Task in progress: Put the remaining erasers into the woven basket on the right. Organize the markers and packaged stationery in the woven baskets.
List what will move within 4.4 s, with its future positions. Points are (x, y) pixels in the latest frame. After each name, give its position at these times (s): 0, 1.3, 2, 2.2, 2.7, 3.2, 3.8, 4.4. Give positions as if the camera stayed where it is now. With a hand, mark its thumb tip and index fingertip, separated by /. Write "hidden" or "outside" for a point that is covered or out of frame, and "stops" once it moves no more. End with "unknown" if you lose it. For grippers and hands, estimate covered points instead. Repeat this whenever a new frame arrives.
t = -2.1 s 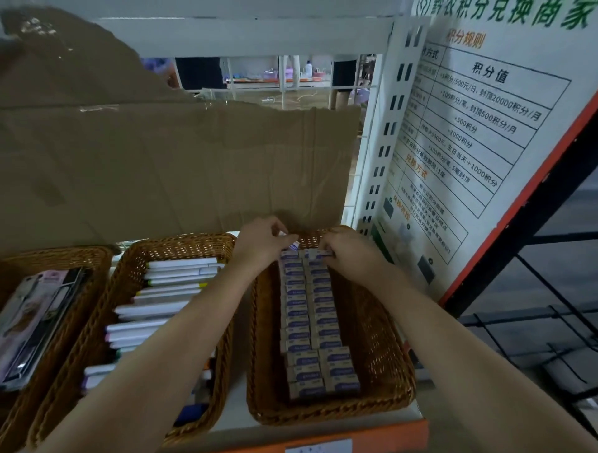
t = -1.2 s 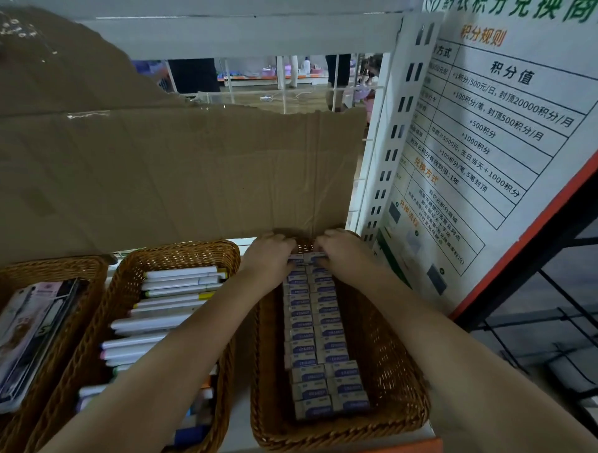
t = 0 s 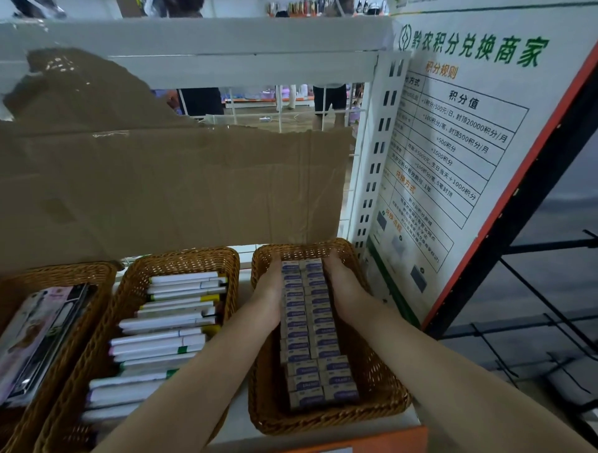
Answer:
bunch of white markers: (163, 338) (163, 338) (163, 338) (163, 338) (163, 338) (163, 338) (184, 336) (180, 336)
left hand: (283, 248)/(303, 266) (290, 293)/(308, 308) (303, 309)/(301, 293) (298, 318)/(303, 288) (185, 343)/(183, 342) (116, 405)/(120, 401) (140, 321)/(150, 289) (111, 319)/(128, 307)
right hand: (328, 246)/(308, 264) (319, 290)/(304, 300) (327, 305)/(331, 295) (328, 307)/(317, 291) (254, 314)/(260, 312) (129, 443)/outside (127, 444)/(148, 431) (132, 452)/(148, 428)

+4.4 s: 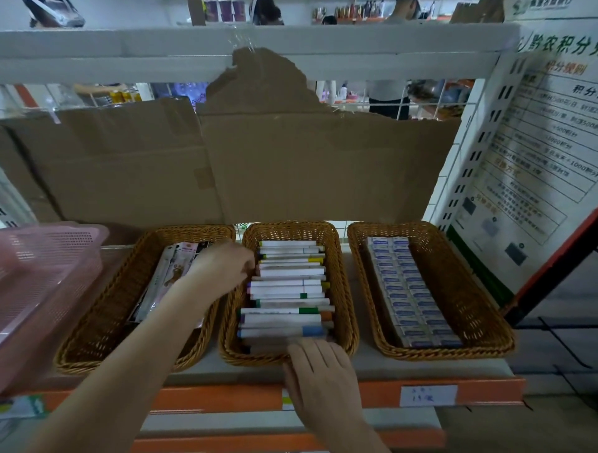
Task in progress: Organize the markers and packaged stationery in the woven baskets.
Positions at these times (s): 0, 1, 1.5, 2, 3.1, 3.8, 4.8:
left hand: (246, 266)/(255, 260) (253, 302)/(255, 296) (258, 310)/(261, 293) (251, 310)/(255, 302) (244, 318)/(245, 313) (249, 298)/(251, 293) (254, 271)/(252, 263)

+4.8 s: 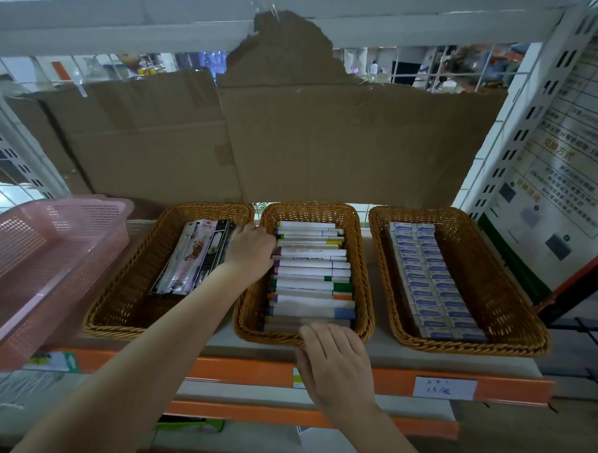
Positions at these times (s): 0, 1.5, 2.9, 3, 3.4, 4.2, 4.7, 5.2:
left hand: (271, 251)/(269, 242) (259, 280)/(256, 282) (181, 279)/(185, 267) (198, 290)/(206, 264) (215, 292)/(224, 256) (187, 289)/(201, 257) (171, 281)/(189, 251) (186, 286)/(203, 254)
right hand: (299, 340)/(302, 327) (299, 336)/(301, 333) (154, 319)/(169, 340) (152, 321)/(167, 340) (158, 321)/(168, 337) stops

